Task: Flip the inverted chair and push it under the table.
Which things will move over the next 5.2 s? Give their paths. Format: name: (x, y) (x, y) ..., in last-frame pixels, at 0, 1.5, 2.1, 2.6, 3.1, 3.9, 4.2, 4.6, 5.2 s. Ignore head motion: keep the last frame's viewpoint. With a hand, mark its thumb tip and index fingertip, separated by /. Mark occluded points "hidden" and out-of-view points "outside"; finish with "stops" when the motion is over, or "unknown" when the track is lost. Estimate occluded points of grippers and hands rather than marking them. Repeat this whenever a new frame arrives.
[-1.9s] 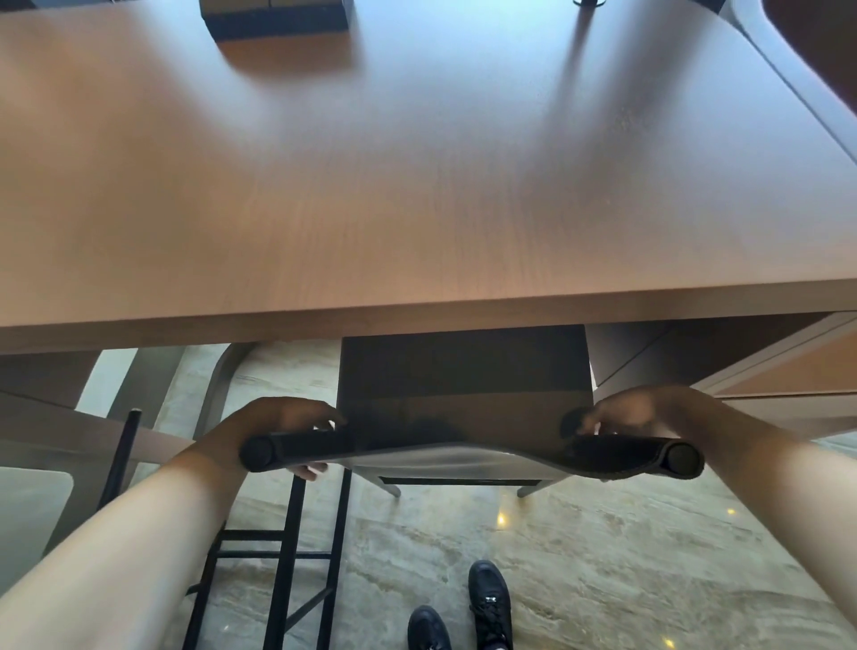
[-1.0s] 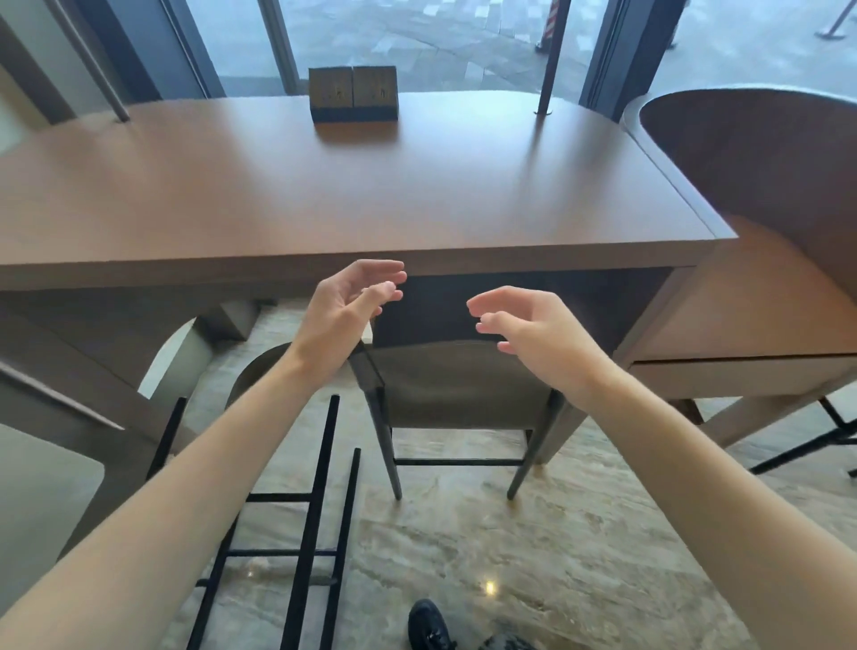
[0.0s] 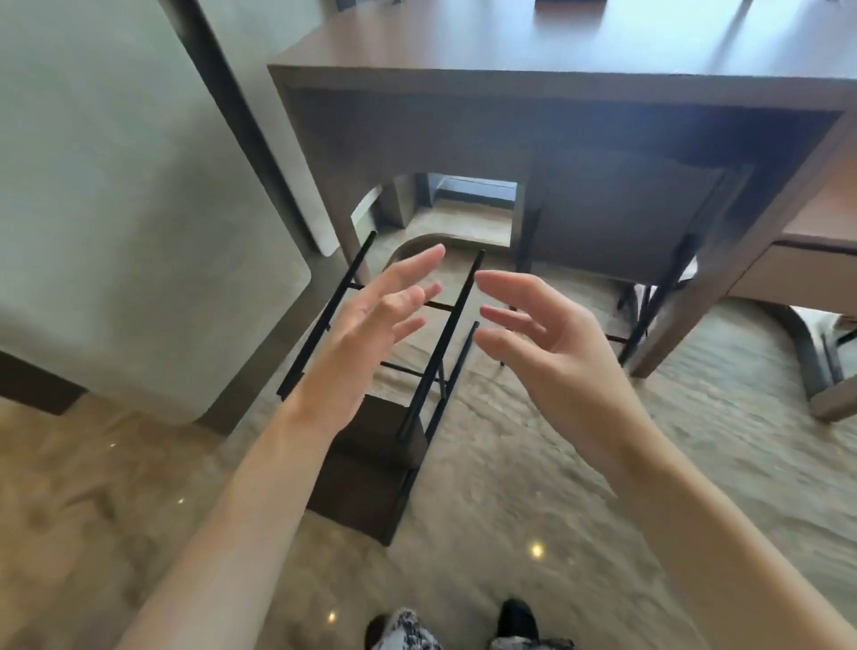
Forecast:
brown leather chair with black legs: (375, 422) (375, 422) (375, 422) (375, 422) (397, 443) (384, 415) (376, 400) (353, 355) (371, 283)
left hand: (413, 297)/(434, 255) (115, 406)/(139, 401) (258, 437)/(267, 435) (302, 470)/(304, 471) (311, 479)/(303, 481) (273, 467)/(263, 472) (238, 453)/(226, 460) (199, 377)/(188, 380) (209, 271)/(207, 279)
right hand: (461, 335)/(461, 277) (166, 404)/(158, 389) (293, 449)/(293, 440) (339, 518)/(354, 518) (382, 526)/(391, 536) (358, 529)/(365, 537) (336, 515)/(340, 529) (310, 430)/(298, 439) (328, 324)/(349, 314)

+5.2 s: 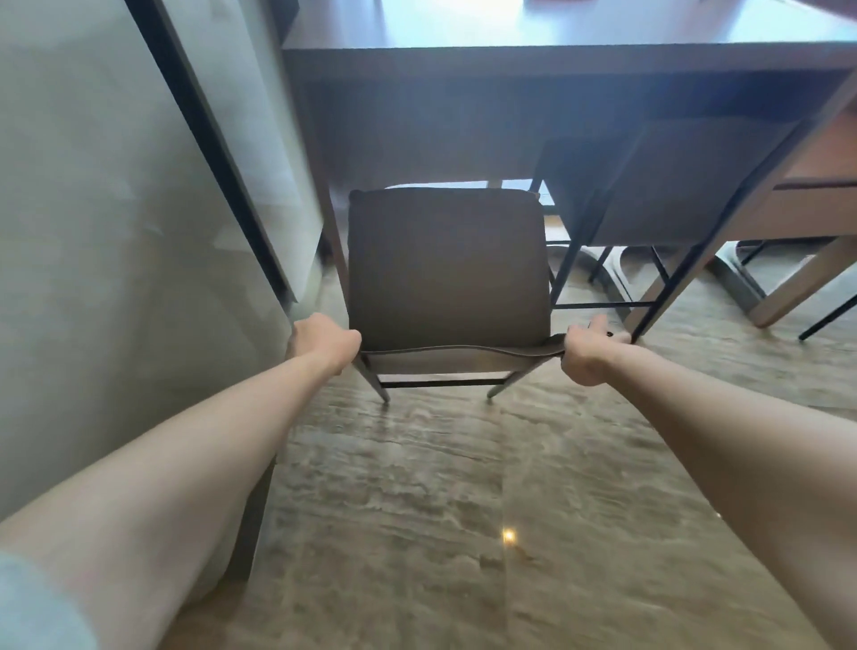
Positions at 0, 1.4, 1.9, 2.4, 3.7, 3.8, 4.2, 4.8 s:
brown leather chair with black legs: (449, 308) (441, 212) (442, 207) (438, 195) (444, 197) (442, 188) (444, 184) (450, 178)
left hand: (341, 337)/(339, 351) (351, 162)/(352, 180) (352, 164)/(350, 181) (355, 177)/(354, 187) (383, 215)/(370, 226) (375, 200)/(364, 208) unknown
right hand: (579, 353)/(581, 335) (546, 185)/(541, 173) (539, 182)/(538, 170) (526, 179)/(533, 177) (514, 224)/(523, 228) (512, 213)/(521, 216) (517, 182)/(521, 190) (519, 163)/(518, 171)

